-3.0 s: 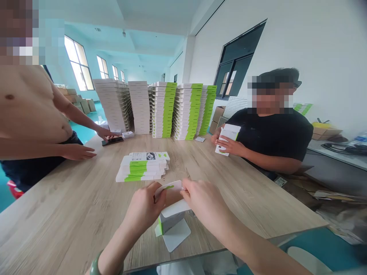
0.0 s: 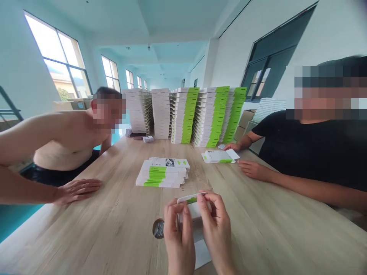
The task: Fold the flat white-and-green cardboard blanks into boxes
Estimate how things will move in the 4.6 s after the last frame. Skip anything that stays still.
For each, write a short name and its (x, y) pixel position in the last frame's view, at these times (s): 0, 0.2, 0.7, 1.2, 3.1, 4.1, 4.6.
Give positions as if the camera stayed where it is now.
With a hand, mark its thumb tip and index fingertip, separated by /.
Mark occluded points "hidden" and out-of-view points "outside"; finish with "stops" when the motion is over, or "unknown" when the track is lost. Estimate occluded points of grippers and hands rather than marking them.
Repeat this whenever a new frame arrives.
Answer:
white-and-green cardboard box: (193, 220) (191, 215) (191, 221) (192, 220) (189, 224) (191, 221) (183, 215)
left hand: (182, 208)/(183, 207) (183, 204)/(176, 204) (184, 203)/(184, 209) (181, 206)/(187, 213) (193, 234)/(185, 222) (191, 217)/(181, 208) (194, 227)/(184, 223)
right hand: (199, 196)/(199, 200) (207, 201)/(199, 204) (205, 202)/(201, 209) (201, 202)/(199, 211) (204, 208)/(198, 202) (209, 204)/(195, 204) (198, 231)/(193, 218)

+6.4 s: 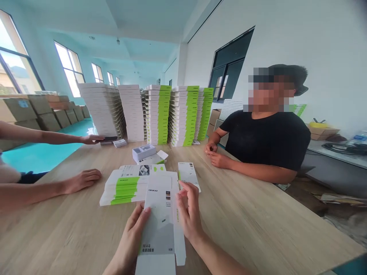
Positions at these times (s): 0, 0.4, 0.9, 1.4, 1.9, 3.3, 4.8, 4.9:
white-and-green cardboard box: (159, 218) (120, 207) (98, 200) (114, 199) (147, 210) (141, 243) (162, 238) (169, 245)
white-and-green cardboard blank: (140, 170) (140, 170) (129, 171) (202, 173) (217, 148) stops
left hand: (151, 206)/(151, 203) (116, 199)/(119, 192) (98, 200)/(95, 196) (111, 201)/(115, 196) (143, 205)/(144, 198) (128, 232)/(157, 227) (146, 250)/(141, 221) (147, 255)/(143, 229)
right hand: (178, 195)/(178, 184) (164, 187)/(165, 178) (154, 173)/(154, 172) (208, 176)/(212, 180) (157, 195)/(164, 174) (153, 198)/(160, 197) (177, 239)/(176, 207) (184, 247)/(186, 218)

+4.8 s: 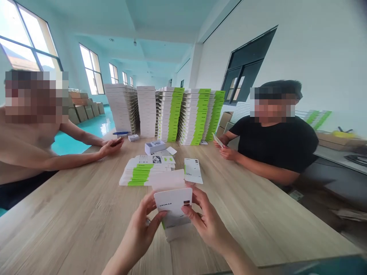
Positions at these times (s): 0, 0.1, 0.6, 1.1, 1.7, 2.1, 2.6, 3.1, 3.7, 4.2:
white-and-green cardboard box: (173, 205) (178, 209) (181, 214) (178, 225) (181, 235) (181, 232) (176, 232) (174, 240) (175, 237) (179, 240)
left hand: (161, 212)/(157, 193) (162, 215)/(159, 198) (166, 216)/(163, 203) (166, 219)/(171, 204) (166, 228)/(175, 219) (167, 226)/(175, 223) (165, 204)/(175, 210) (179, 218)/(171, 213) (172, 206)/(158, 217) (161, 217)/(162, 216)
right hand: (185, 206)/(185, 184) (190, 211)/(193, 192) (192, 212)/(196, 203) (200, 169)/(185, 176) (180, 213)/(171, 205) (180, 202)/(181, 207) (172, 199)/(172, 197) (164, 207)/(170, 191) (180, 211)/(186, 221) (189, 208)/(180, 203)

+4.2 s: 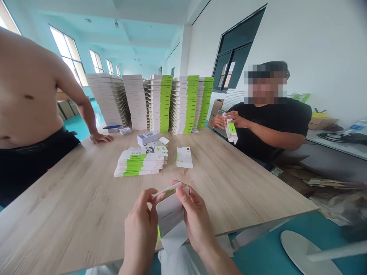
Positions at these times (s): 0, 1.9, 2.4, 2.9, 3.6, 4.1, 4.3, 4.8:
white-and-green cardboard box: (171, 214) (165, 207) (167, 206) (169, 205) (172, 210) (170, 211) (170, 209) (169, 201)
right hand: (178, 186)/(171, 185) (182, 183)/(175, 192) unknown

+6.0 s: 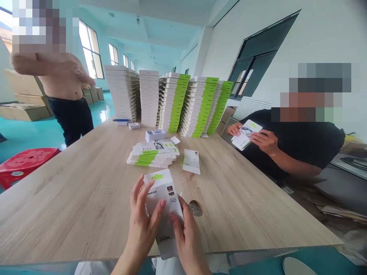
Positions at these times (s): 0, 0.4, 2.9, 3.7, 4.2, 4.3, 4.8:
white-and-green cardboard box: (163, 209) (165, 219) (239, 135) stops
white-and-green cardboard blank: (155, 146) (155, 146) (161, 203) (168, 195) (174, 190) (175, 190) (176, 204)
left hand: (160, 198)/(153, 183) (164, 193)/(165, 186) unknown
right hand: (174, 213)/(175, 196) (176, 219)/(175, 200) (170, 178)/(176, 182) (174, 181)/(166, 188) (187, 195)/(185, 181) (187, 194)/(189, 186) (216, 176)/(199, 181)

